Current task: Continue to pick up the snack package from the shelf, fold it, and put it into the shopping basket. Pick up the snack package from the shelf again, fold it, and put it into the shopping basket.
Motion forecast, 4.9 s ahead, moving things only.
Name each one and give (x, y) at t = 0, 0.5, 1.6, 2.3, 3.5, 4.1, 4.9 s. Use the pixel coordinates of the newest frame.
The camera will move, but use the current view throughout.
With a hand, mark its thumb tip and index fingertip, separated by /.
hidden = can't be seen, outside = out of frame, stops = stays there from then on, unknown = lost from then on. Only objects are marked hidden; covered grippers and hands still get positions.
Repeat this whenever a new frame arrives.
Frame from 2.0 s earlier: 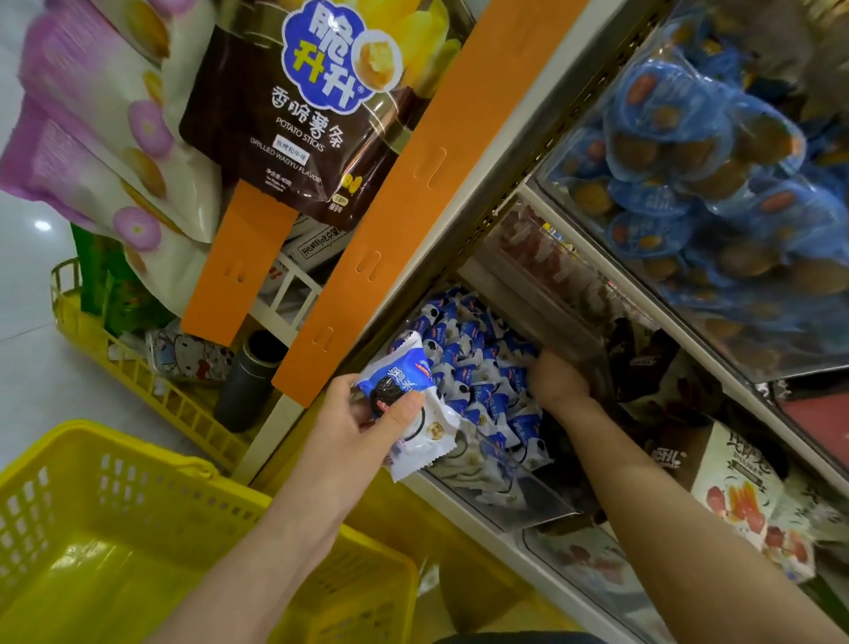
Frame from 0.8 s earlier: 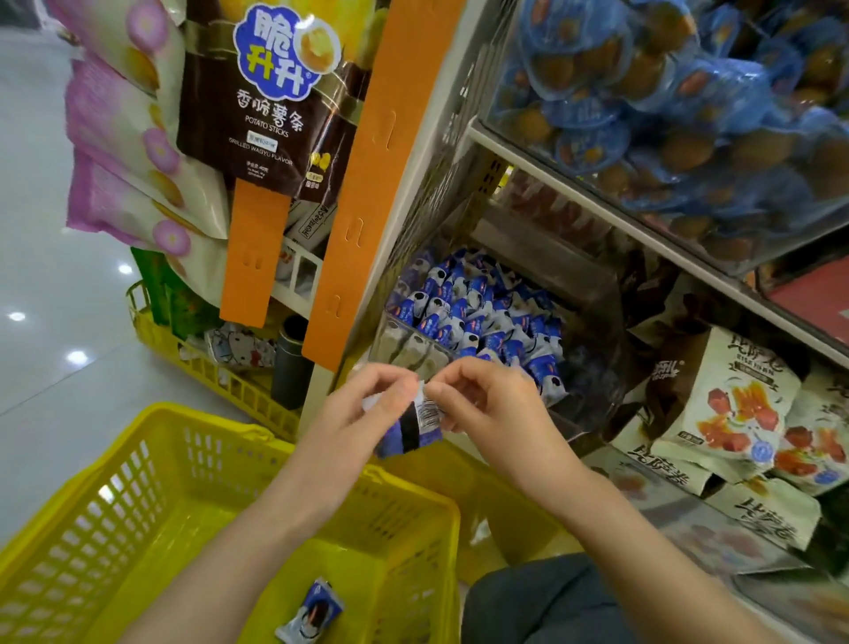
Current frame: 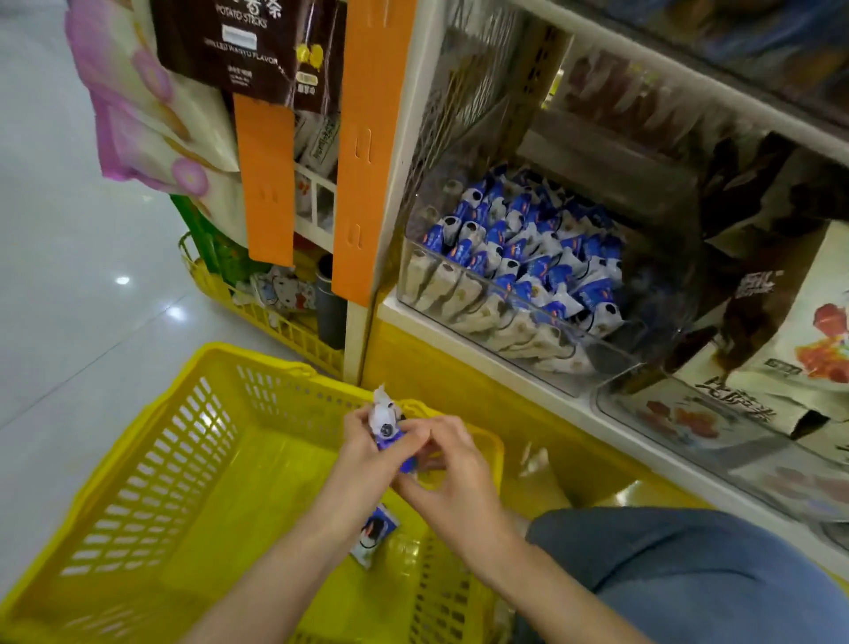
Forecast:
blue and white cookie packet: (390, 432) (376, 481) (333, 515) stops
blue and white cookie packet: hidden hidden hidden hidden (520, 142) (471, 253) (421, 269)
left hand: (423, 431)/(395, 407) (381, 494)/(371, 487) (419, 308)/(416, 283) (439, 273)/(454, 262) (461, 267)/(465, 260) (471, 261)/(474, 233) (401, 295)/(416, 215)
right hand: (385, 466)/(391, 429) (494, 457)/(498, 442) (475, 349)/(468, 334) (482, 154)/(493, 174) (533, 118)/(531, 121) (503, 212)/(492, 218) (464, 303)/(453, 302)

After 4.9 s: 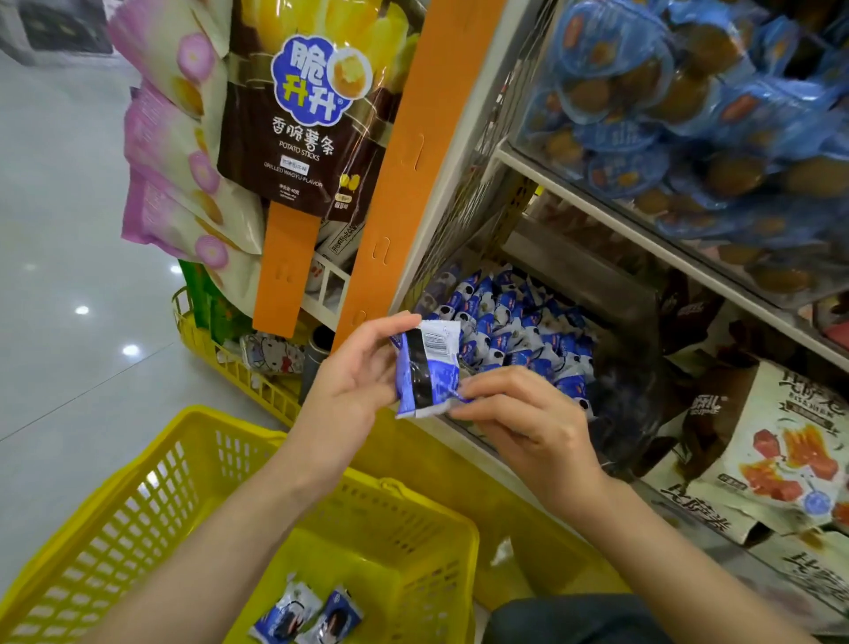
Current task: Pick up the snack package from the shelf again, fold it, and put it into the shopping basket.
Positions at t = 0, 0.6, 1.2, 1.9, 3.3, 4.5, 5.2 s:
blue and white cookie packet: (427, 368) (475, 338) (513, 250) (497, 271) hidden hidden hidden
blue and white cookie packet: hidden hidden hidden hidden (419, 376) (440, 372) (535, 258)
left hand: (406, 389)/(428, 323) (464, 350)/(461, 328) (471, 354)/(467, 367) (471, 356)/(469, 367) (413, 353)/(430, 339) (423, 357)/(435, 327) (465, 354)/(463, 360)
right hand: (464, 403)/(454, 400) (476, 357)/(469, 346) (511, 244)/(527, 248) (514, 252)/(513, 270) (451, 398)/(432, 383) (469, 365)/(470, 334) (539, 247)/(550, 249)

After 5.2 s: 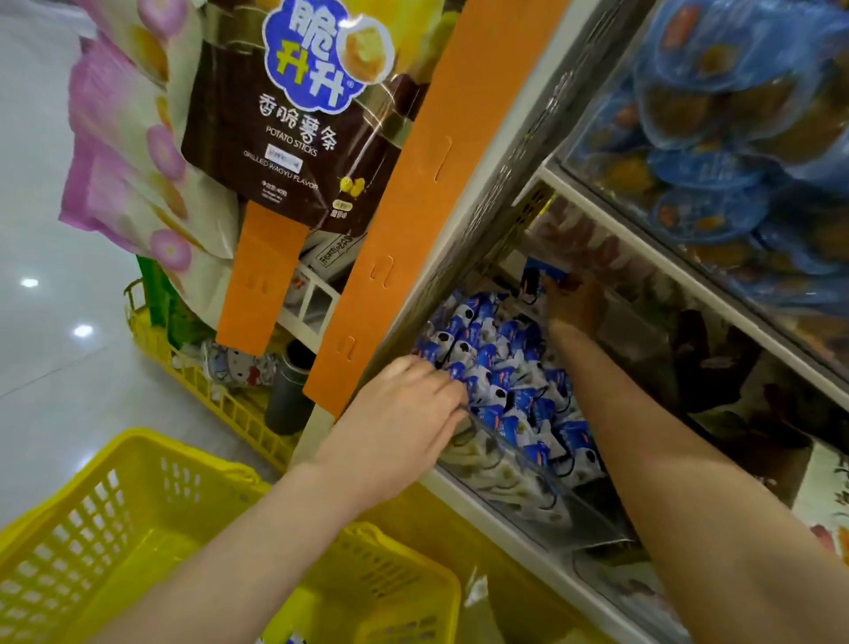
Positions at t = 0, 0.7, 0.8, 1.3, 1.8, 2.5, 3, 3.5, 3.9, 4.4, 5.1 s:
blue and white cookie packet: (543, 285) (517, 296) (515, 290) (519, 296) (507, 293) hidden hidden hidden hidden hidden hidden
blue and white cookie packet: hidden hidden hidden hidden hidden (540, 317) (486, 408) (421, 501) (457, 428) (427, 461) (449, 483)
left hand: (473, 403)/(466, 405) (466, 400)/(458, 410) (467, 403)/(460, 412) (471, 401)/(465, 413) (470, 399)/(464, 415) (470, 400)/(468, 403) (474, 376)/(459, 359) (433, 422)/(429, 452) (401, 395)/(415, 405) (436, 441)/(428, 384) (467, 486)/(489, 433)
right hand: (549, 274)/(560, 277) (512, 292)/(520, 301) (509, 284)/(519, 296) (520, 296)/(530, 296) (502, 293)/(517, 300) (551, 294)/(548, 314) (493, 346)/(493, 361) (440, 447)/(444, 446) (462, 453)/(459, 448) (485, 463)/(477, 452) (467, 440)/(448, 447)

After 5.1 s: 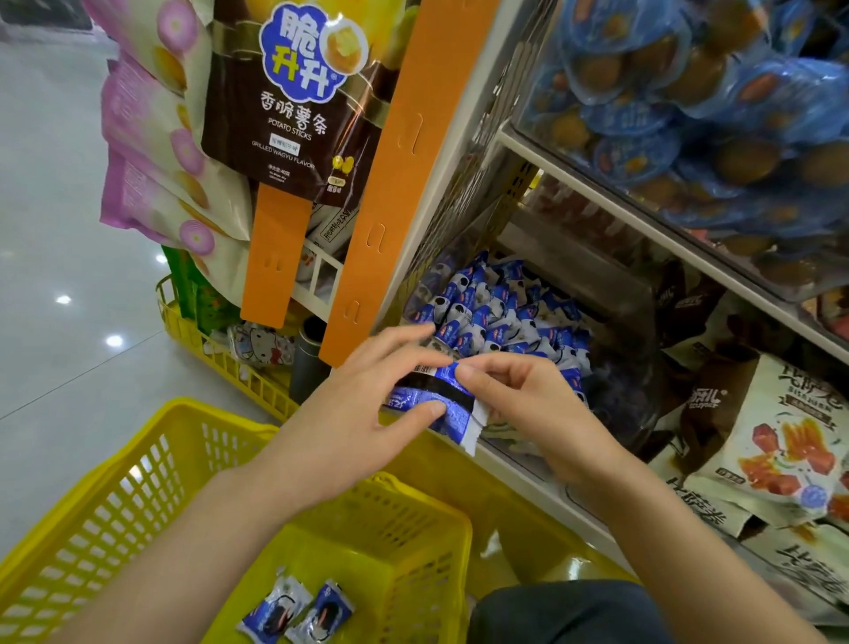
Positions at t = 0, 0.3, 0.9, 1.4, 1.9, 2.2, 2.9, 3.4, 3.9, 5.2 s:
blue and white cookie packet: (438, 400) (427, 374) (423, 382) (424, 366) (537, 270) (557, 263) (527, 256) (522, 276) hidden hidden
left hand: (452, 400)/(468, 357) (438, 380)/(427, 349) (406, 364)/(422, 347) (453, 373)/(449, 326) (491, 313)/(494, 272) (480, 341)/(473, 356) (478, 335)/(471, 360) (477, 335)/(468, 359) (476, 340)/(473, 356) (430, 320)/(442, 322)
right hand: (454, 370)/(439, 378) (441, 370)/(424, 347) (429, 385)/(417, 359) (446, 372)/(429, 321) (539, 264)/(537, 273) (550, 262)/(565, 268) (521, 252)/(523, 258) (510, 277)/(521, 298) (540, 294)/(542, 284) (470, 328)/(471, 337)

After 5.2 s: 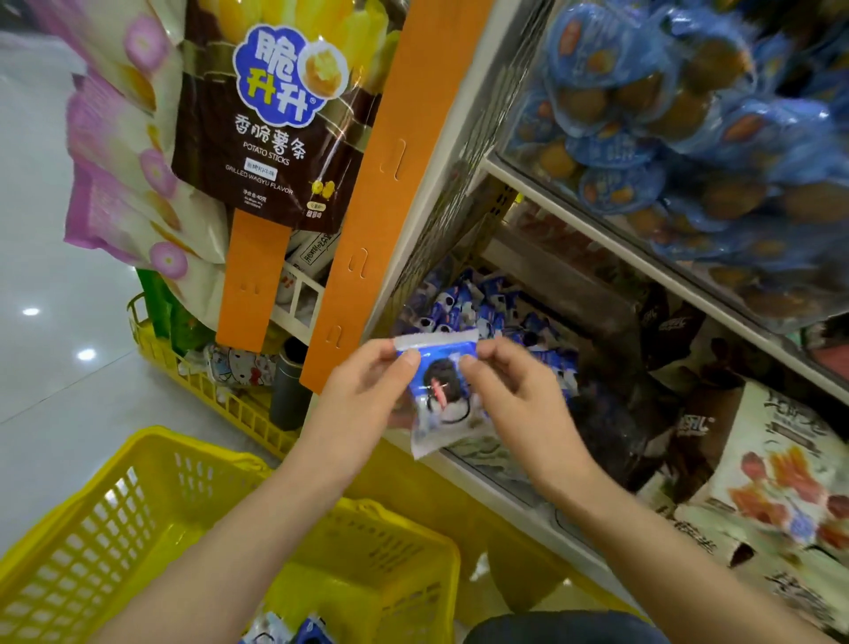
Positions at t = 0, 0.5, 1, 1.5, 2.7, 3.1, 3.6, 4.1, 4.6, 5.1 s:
blue and white cookie packet: (440, 390) (388, 440) (422, 402) (394, 385) (411, 390) (431, 371) (552, 285) (526, 304) hidden hidden
left hand: (415, 350)/(427, 352) (386, 373)/(389, 411) (373, 383)/(372, 380) (374, 382)/(364, 349) (405, 374)/(428, 360) (412, 373)/(425, 337) (465, 372)/(451, 381) (462, 368)/(448, 387) stops
right hand: (456, 358)/(458, 368) (402, 408)/(402, 407) (463, 401)/(461, 401) (408, 468)/(442, 352) (400, 408)/(401, 342) (425, 399)/(417, 373) (541, 288)/(556, 295) (518, 314)/(528, 313) (547, 310)/(546, 311) (559, 299)/(558, 303)

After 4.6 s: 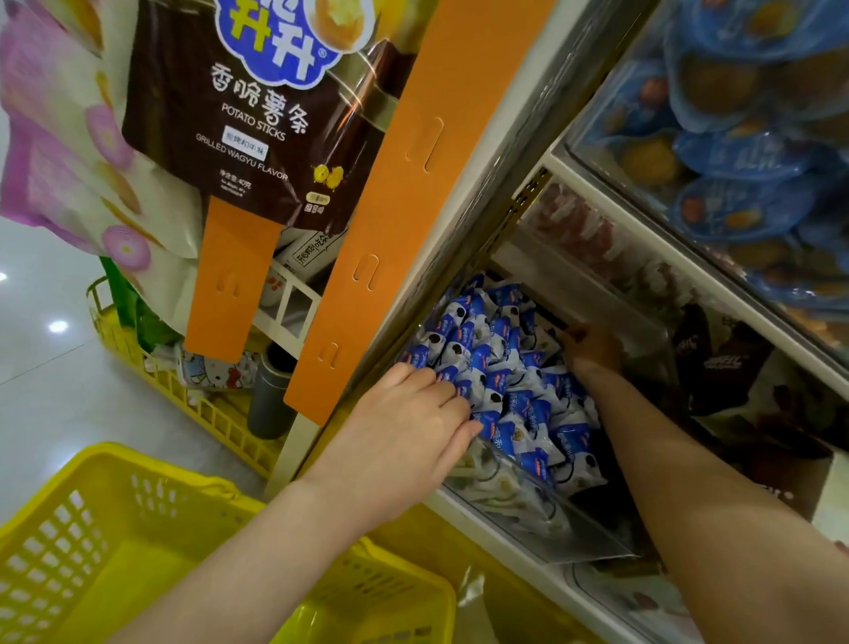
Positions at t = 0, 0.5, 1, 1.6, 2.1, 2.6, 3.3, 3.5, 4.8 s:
blue and white cookie packet: hidden (561, 329) (494, 409) (367, 570) (393, 485) (384, 528) (394, 497) (382, 479) (375, 485)
left hand: (484, 414)/(460, 432) (483, 414)/(465, 427) (448, 410)/(448, 387) (359, 471)/(364, 516) (403, 502)/(384, 479) (383, 496)/(389, 499) (355, 455)/(368, 521) (353, 440)/(402, 466) (410, 506)/(392, 470)
right hand: (567, 327)/(564, 327) (581, 316)/(579, 320) (515, 367)/(515, 375) (380, 483)/(371, 496) (445, 444)/(441, 449) (376, 511)/(380, 466) (414, 488)/(407, 482) (372, 531)/(367, 513) (407, 495)/(395, 490)

